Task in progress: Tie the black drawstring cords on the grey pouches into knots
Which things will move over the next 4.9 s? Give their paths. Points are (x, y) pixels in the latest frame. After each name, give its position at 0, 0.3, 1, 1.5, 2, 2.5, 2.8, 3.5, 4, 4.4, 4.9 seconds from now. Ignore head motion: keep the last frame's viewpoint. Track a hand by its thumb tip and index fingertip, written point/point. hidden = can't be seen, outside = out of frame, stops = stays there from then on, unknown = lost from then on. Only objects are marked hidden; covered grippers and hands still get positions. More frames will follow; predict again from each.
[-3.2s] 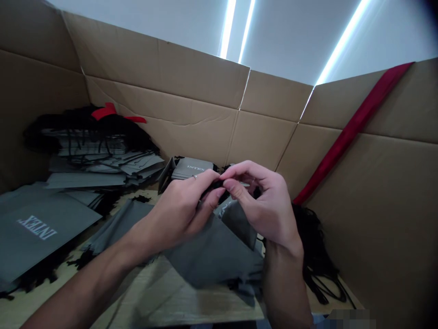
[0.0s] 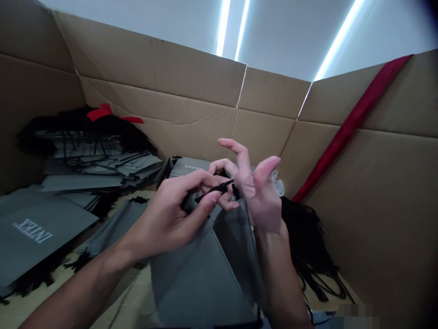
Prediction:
grey drawstring pouch: (195, 274) (195, 261) (199, 252) (191, 237) (187, 255) (185, 250) (185, 253) (183, 256) (182, 255) (182, 257) (186, 270)
grey drawstring pouch: (243, 251) (243, 249) (245, 257) (233, 225) (234, 217) (235, 216) (235, 216) (235, 216) (235, 215) (234, 215) (230, 236)
left hand: (218, 194)/(220, 199) (228, 201)/(229, 197) (224, 203)/(229, 198) (208, 182)/(212, 176) (207, 171)/(197, 171) (209, 175)/(201, 177) (208, 174)/(201, 177) (202, 172)/(199, 176) (201, 173)/(201, 177) (203, 174)/(201, 178) (210, 176)/(207, 179)
right hand: (257, 159)/(216, 144) (267, 163)/(218, 137) (247, 155)/(215, 141) (208, 195)/(211, 179) (223, 178)/(222, 168) (219, 178)/(214, 176) (217, 181)/(216, 180) (217, 181)/(224, 181) (218, 181)/(224, 181) (217, 180)/(226, 180) (205, 185)/(210, 181)

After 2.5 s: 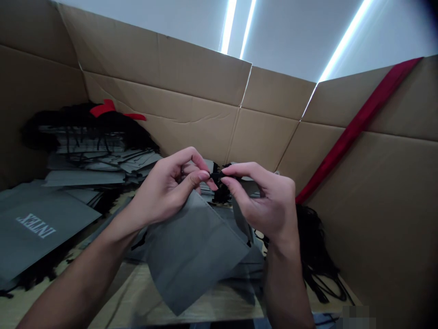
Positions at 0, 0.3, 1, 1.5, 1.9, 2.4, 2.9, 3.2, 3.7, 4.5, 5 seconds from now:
grey drawstring pouch: (192, 249) (192, 251) (189, 254) (189, 254) (189, 255) (193, 269) (190, 238) (190, 236) (193, 254) (196, 252) (198, 268)
grey drawstring pouch: (242, 216) (241, 216) (241, 215) (241, 215) (240, 215) (236, 235) (236, 247) (235, 246) (229, 266) (237, 265) (237, 276)
left hand: (216, 174)/(207, 176) (215, 172)/(207, 175) (208, 170)/(205, 175) (208, 172)/(208, 176) (209, 172)/(208, 176) (216, 175)/(213, 178) (214, 184)/(217, 184) (218, 186)/(218, 185) (214, 196)/(217, 205) (224, 199)/(216, 205) (218, 201)/(223, 206)
right hand: (225, 177)/(220, 175) (223, 180)/(222, 179) (223, 180)/(231, 180) (224, 180)/(231, 181) (223, 179)/(232, 179) (211, 184)/(216, 179) (209, 181)/(227, 195) (219, 168)/(228, 195) (208, 183)/(222, 205) (216, 180)/(228, 207) (213, 184)/(226, 210)

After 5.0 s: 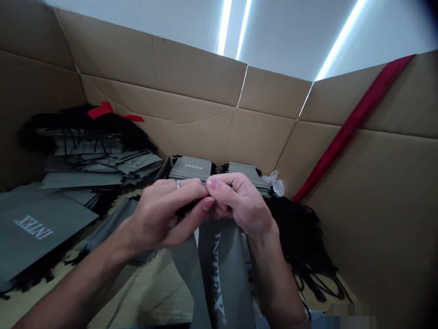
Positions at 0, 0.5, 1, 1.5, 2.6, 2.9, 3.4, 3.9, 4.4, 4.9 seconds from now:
grey drawstring pouch: (188, 267) (186, 266) (189, 238) (186, 241) (173, 228) (170, 234) (170, 236) (167, 239) (166, 251) (168, 274)
grey drawstring pouch: (226, 274) (222, 245) (242, 260) (229, 254) (229, 203) (240, 232) (239, 241) (231, 235) (224, 244) (217, 230)
left hand: (210, 200)/(215, 205) (212, 188)/(211, 196) (214, 189)/(212, 187) (214, 194)/(218, 182) (202, 176)/(206, 179) (204, 185)/(208, 190) (204, 191)/(207, 194) (206, 192)/(199, 179) (205, 203)/(198, 185) (203, 192)/(195, 213)
right hand: (203, 183)/(218, 210) (214, 164)/(218, 192) (262, 155)/(213, 166) (250, 155)/(212, 170) (219, 174)/(221, 174) (219, 180)/(219, 186) (215, 183)/(215, 191) (215, 191)/(222, 181) (193, 206)/(192, 198) (198, 201)/(196, 191)

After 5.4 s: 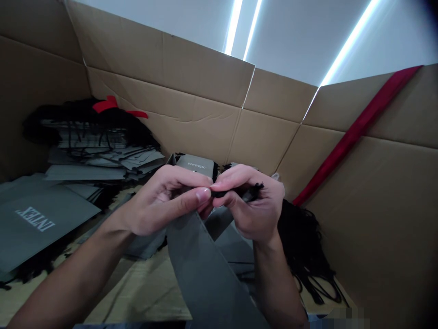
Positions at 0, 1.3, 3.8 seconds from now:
grey drawstring pouch: (205, 274) (194, 255) hidden
stack of grey drawstring pouches: (133, 233) (133, 233) (155, 222)
left hand: (216, 197)/(202, 220) (212, 187)/(205, 199) (152, 202)/(147, 198)
right hand: (208, 198)/(212, 193) (212, 177)/(219, 175) (173, 199)/(182, 192)

